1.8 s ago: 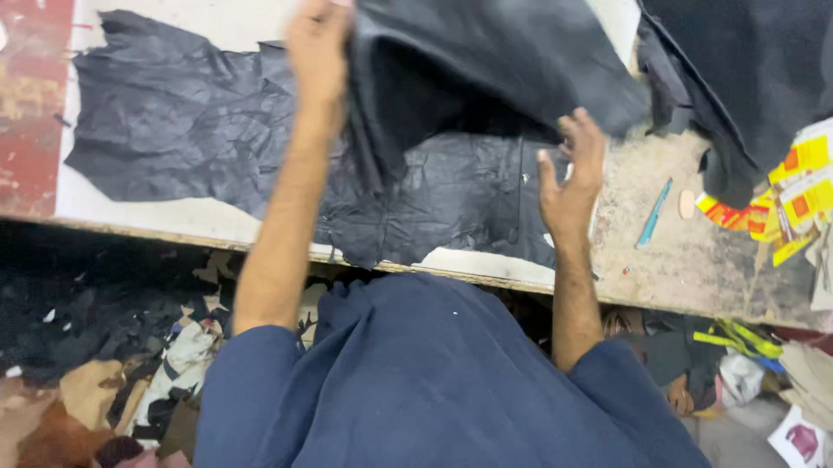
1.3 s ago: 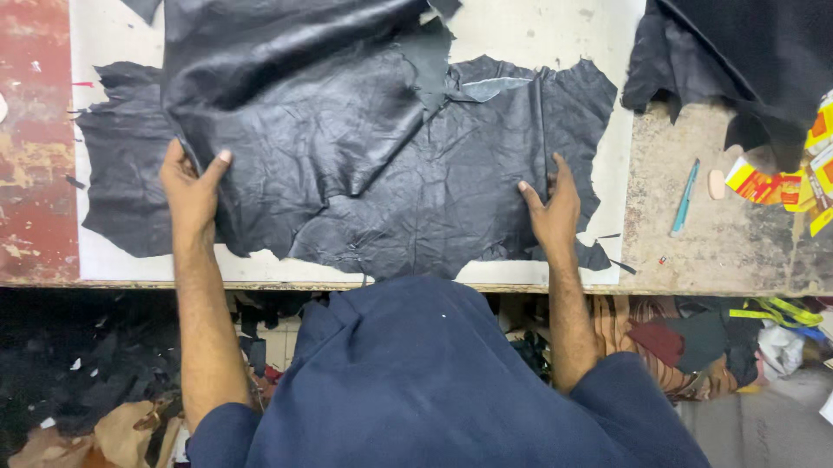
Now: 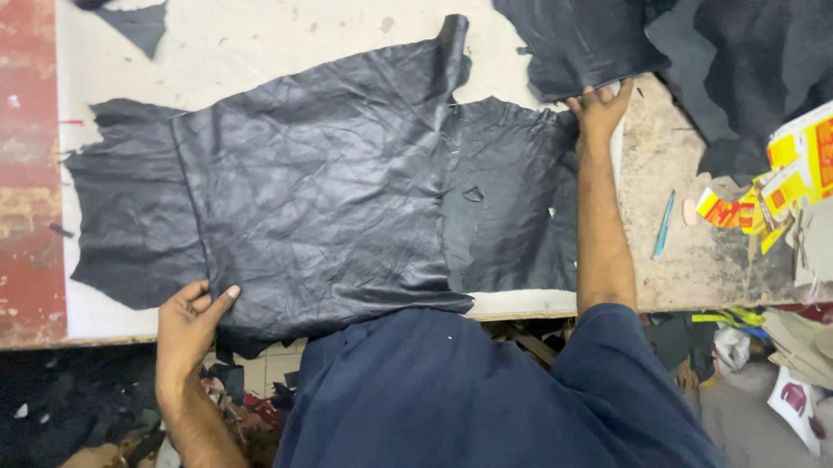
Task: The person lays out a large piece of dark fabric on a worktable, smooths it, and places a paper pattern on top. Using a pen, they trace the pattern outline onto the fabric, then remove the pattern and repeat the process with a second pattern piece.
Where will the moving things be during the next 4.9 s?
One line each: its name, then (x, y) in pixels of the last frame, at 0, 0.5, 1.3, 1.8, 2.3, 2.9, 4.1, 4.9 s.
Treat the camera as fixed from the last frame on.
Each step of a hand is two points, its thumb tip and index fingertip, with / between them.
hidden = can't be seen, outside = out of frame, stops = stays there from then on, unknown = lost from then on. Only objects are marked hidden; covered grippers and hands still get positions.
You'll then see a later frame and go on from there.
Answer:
large glossy black leather hide: (325, 195) (316, 203) (331, 214) (328, 214) (453, 133) (341, 236) (459, 222) (348, 204)
folded black leather piece: (582, 45) (578, 96) stops
left hand: (232, 293)/(231, 284) (228, 298)/(228, 288) (248, 327)/(225, 324) (233, 347)/(208, 347) (351, 210)/(346, 180) (156, 307)/(128, 275) (474, 327)/(508, 297) (150, 219)/(147, 199)
right hand: (584, 81)/(635, 53) (547, 123)/(549, 121) (436, 260)/(449, 244) (432, 237)/(436, 228) (688, 57)/(685, 11) (560, 271)/(576, 254) (564, 257)/(581, 246) (561, 264)/(576, 254)

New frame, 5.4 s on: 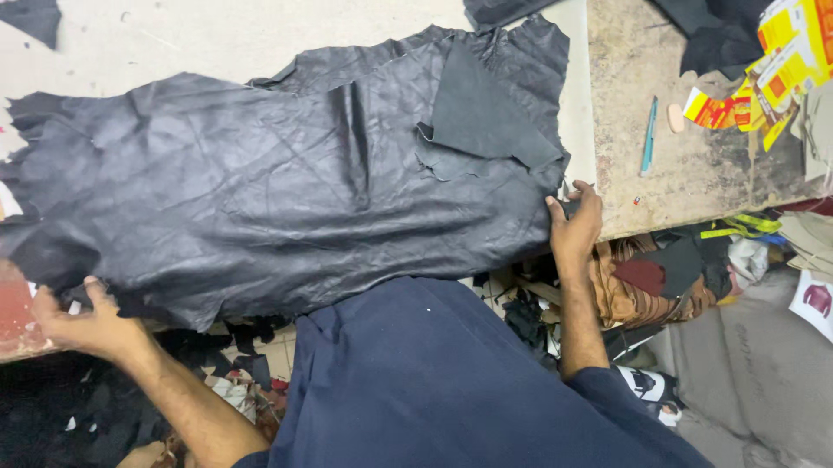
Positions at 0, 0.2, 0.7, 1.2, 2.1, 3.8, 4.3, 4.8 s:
long black leather hide with small holes: (345, 65) (345, 65) (345, 65) (345, 65) (310, 139) outside hidden hidden
large glossy black leather hide: (293, 202) (293, 201) (296, 193) (300, 194) (317, 176) outside hidden hidden
left hand: (95, 286)/(35, 279) (120, 273)/(21, 285) (105, 269)/(53, 271) (123, 253)/(36, 260) (294, 231)/(273, 193) (74, 47)/(12, 1) (209, 21)/outside (226, 61)/outside
right hand: (548, 202)/(573, 185) (539, 207)/(567, 200) (537, 200)/(565, 179) (519, 156)/(573, 122) (412, 198)/(421, 181) unknown

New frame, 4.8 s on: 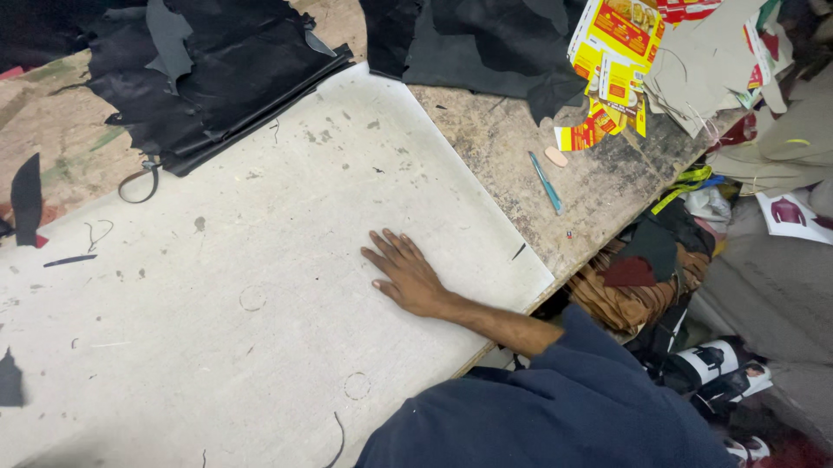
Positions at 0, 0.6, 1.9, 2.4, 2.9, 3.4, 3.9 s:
long black leather hide with small holes: hidden (557, 206) (385, 234) (381, 252) (399, 112) (419, 121) (437, 132)
large glossy black leather hide: hidden (557, 179) (366, 232) (369, 252) (374, 102) (399, 93) (427, 84)
left hand: (171, 339)/(129, 306) (481, 320)/(492, 275) (492, 246)/(443, 236) (426, 240)/(415, 241) (415, 35)/(420, 42) (346, 124)/(313, 99) (392, 171)/(380, 151)
right hand: (371, 285)/(361, 248) (505, 249)/(500, 211) (489, 219)/(481, 207) (467, 243)/(438, 227) (521, 47)/(511, 7) (526, 84)/(525, 66) (596, 13)/outside

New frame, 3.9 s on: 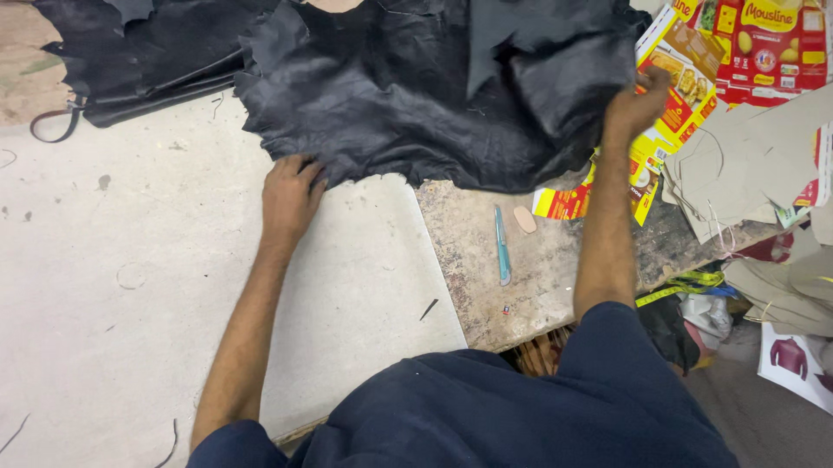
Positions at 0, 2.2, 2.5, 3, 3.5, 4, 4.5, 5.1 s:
long black leather hide with small holes: (416, 149) (221, 95) (190, 275) (188, 328) (181, 340) (179, 337) (177, 352) (184, 336)
large glossy black leather hide: (436, 91) (562, 87) stops
left hand: (330, 184)/(322, 160) outside outside outside outside outside outside (126, 349)/(16, 349)
right hand: (619, 72)/(646, 52) (460, 138)/(443, 126) (362, 302)/(343, 294) (346, 379)/(332, 350) (233, 305)/(259, 259) outside/(23, 447) (75, 297)/(35, 268) (45, 291)/(50, 284)

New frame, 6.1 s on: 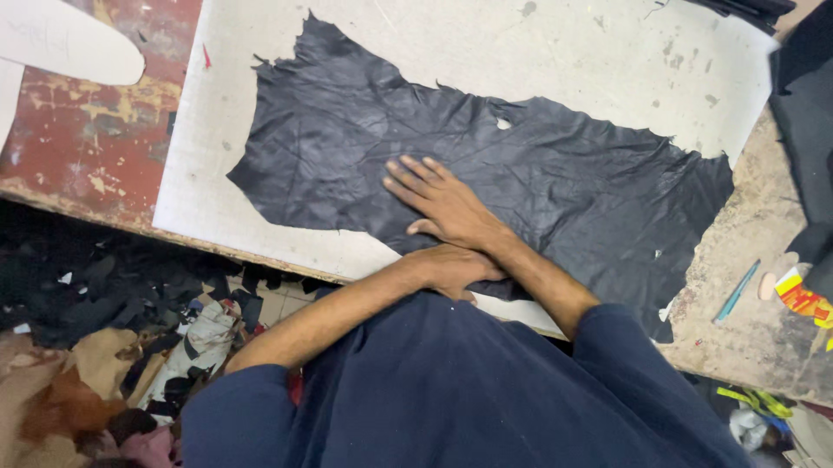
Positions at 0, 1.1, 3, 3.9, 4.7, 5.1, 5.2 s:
card pattern with yellow printed side and white side: hidden hidden hidden (616, 222) (403, 156) (403, 152) (408, 145)
left hand: (473, 306)/(511, 264) (413, 122)/(365, 70) (672, 328)/(670, 310) (505, 245)/(497, 220) (301, 178)/(274, 149) (297, 168)/(275, 141) (301, 144)/(290, 121)
right hand: (410, 233)/(393, 176) (627, 286)/(662, 278) outside (662, 289)/(660, 262) (512, 226)/(526, 202) (513, 225)/(525, 201) (519, 217)/(522, 196)

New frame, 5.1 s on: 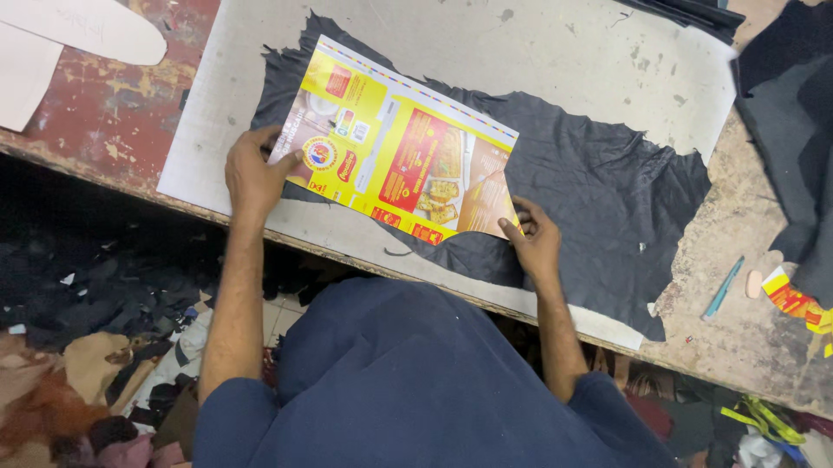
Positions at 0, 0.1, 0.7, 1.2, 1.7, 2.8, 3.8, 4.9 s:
long black leather hide with small holes: (547, 182) (547, 182) (547, 182) (547, 182) (529, 196) (517, 195) (516, 211) (530, 188)
card pattern with yellow printed side and white side: (397, 146) (402, 139) (387, 164) (392, 161) (390, 173) (391, 144) (381, 144) (381, 144)
left hand: (298, 156)/(279, 131) (302, 134)/(294, 113) (288, 101)/(297, 96) (328, 137)/(320, 113) (323, 31)/(301, 17) (378, 132)/(377, 96) (444, 174)/(432, 114) (446, 172)/(429, 119)
right hand: (503, 219)/(514, 197) (508, 210)/(511, 193) (542, 191)/(520, 172) (407, 199)/(413, 160) (365, 197)/(381, 145) (375, 166)/(385, 122) (488, 98)/(497, 98) (414, 57)/(423, 58)

